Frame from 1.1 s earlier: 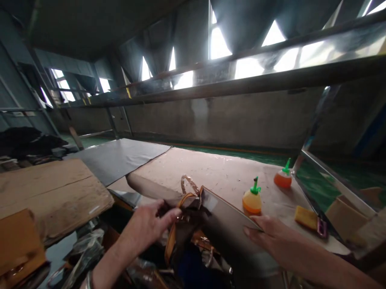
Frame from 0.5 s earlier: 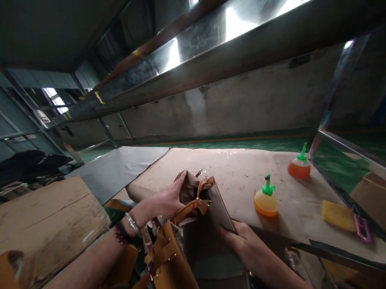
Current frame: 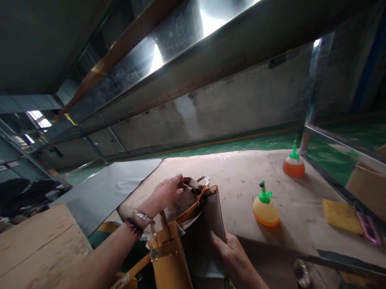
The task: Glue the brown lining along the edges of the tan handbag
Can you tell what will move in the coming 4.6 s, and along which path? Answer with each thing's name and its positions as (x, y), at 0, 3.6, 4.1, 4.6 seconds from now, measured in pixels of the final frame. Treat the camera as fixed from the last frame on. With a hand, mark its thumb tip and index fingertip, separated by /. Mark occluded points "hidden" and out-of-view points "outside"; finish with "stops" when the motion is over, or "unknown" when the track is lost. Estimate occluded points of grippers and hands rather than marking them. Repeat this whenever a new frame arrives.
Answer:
tan handbag with brown lining: (184, 241) (201, 249) (199, 249) (200, 238)
left hand: (185, 193)/(187, 190) (202, 191)/(195, 197) (204, 204)/(203, 205) (201, 185)/(204, 190)
right hand: (208, 228)/(203, 236) (207, 184)/(209, 185) unknown

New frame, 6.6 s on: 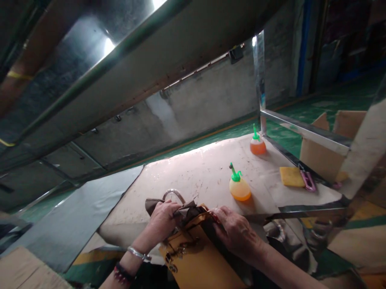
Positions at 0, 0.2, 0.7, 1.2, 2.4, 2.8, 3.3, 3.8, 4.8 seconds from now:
tan handbag with brown lining: (199, 253) (200, 255) (196, 255) (189, 244) (189, 258) (179, 235) (185, 222) (191, 212) (195, 210)
yellow glue bottle with green nozzle: (239, 188) (239, 188) (239, 188) (239, 188) (239, 188) (239, 188) (239, 188) (239, 189) (250, 192)
left hand: (177, 216)/(182, 220) (175, 223)/(183, 224) (166, 225)/(180, 202) (157, 207)/(171, 205) (162, 228)/(183, 219) (167, 200)/(175, 199) unknown
right hand: (216, 222)/(209, 219) (213, 213)/(210, 216) (187, 205)/(186, 209) (197, 204)/(195, 207) (181, 205)/(181, 206) outside unknown

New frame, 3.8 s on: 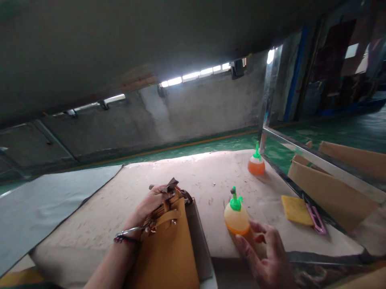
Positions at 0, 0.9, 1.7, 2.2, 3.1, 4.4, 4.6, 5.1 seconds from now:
tan handbag with brown lining: (172, 245) (178, 241) (179, 247) (182, 245) (178, 259) (182, 239) stops
yellow glue bottle with green nozzle: (237, 218) (251, 226) (264, 210) (244, 206) (230, 196) (234, 197) (233, 192) (235, 196)
left hand: (178, 194)/(179, 191) (188, 198)/(190, 196) stops
right hand: (241, 235)/(246, 226) (253, 213)/(240, 209) (258, 210)/(259, 196) (239, 211)/(240, 191) (224, 204)/(228, 181) (225, 199)/(228, 185) stops

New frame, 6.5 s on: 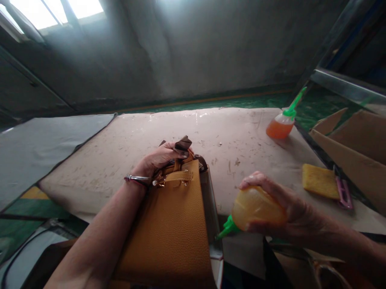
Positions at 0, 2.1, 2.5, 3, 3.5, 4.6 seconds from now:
tan handbag with brown lining: (172, 217) (155, 216) (146, 251) hidden hidden (159, 226)
yellow glue bottle with green nozzle: (256, 210) (253, 175) (250, 180) (254, 175) (252, 192) (255, 166)
left hand: (188, 157)/(191, 152) (122, 166)/(179, 157) (112, 218)/(190, 208) unknown
right hand: (245, 224)/(242, 192) (240, 177)/(252, 158) (239, 182)/(250, 162) (243, 180)/(254, 160) (244, 195)/(252, 174) (246, 167)/(257, 154)

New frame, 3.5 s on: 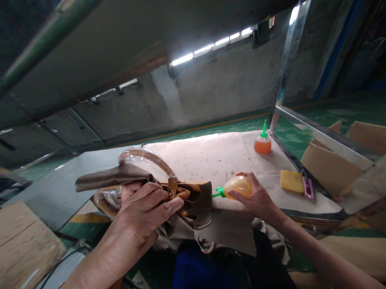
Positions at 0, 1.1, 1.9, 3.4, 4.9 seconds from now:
tan handbag with brown lining: (178, 207) (182, 179) (168, 197) (166, 206) (171, 199)
yellow glue bottle with green nozzle: (237, 188) (238, 171) (239, 182) (238, 190) (238, 194)
left hand: (159, 207)/(185, 201) (171, 180)/(187, 173) (157, 245)/(178, 228) (150, 262)/(172, 244) (153, 257)/(172, 242)
right hand: (230, 189)/(237, 177) (230, 171)/(240, 163) (232, 183)/(241, 172) (230, 190)/(240, 178) (230, 196)/(240, 184)

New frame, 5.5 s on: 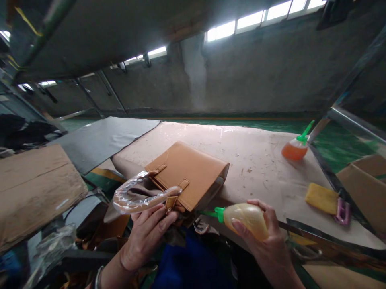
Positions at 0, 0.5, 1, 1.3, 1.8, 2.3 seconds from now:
yellow glue bottle with green nozzle: (244, 220) (244, 223) (234, 236) (237, 239) (252, 198) (248, 207)
right hand: (238, 213)/(250, 202) (234, 224)/(248, 211) (226, 231)/(241, 215) (229, 234)/(243, 218) (243, 193)/(258, 184) (241, 204)/(254, 195)

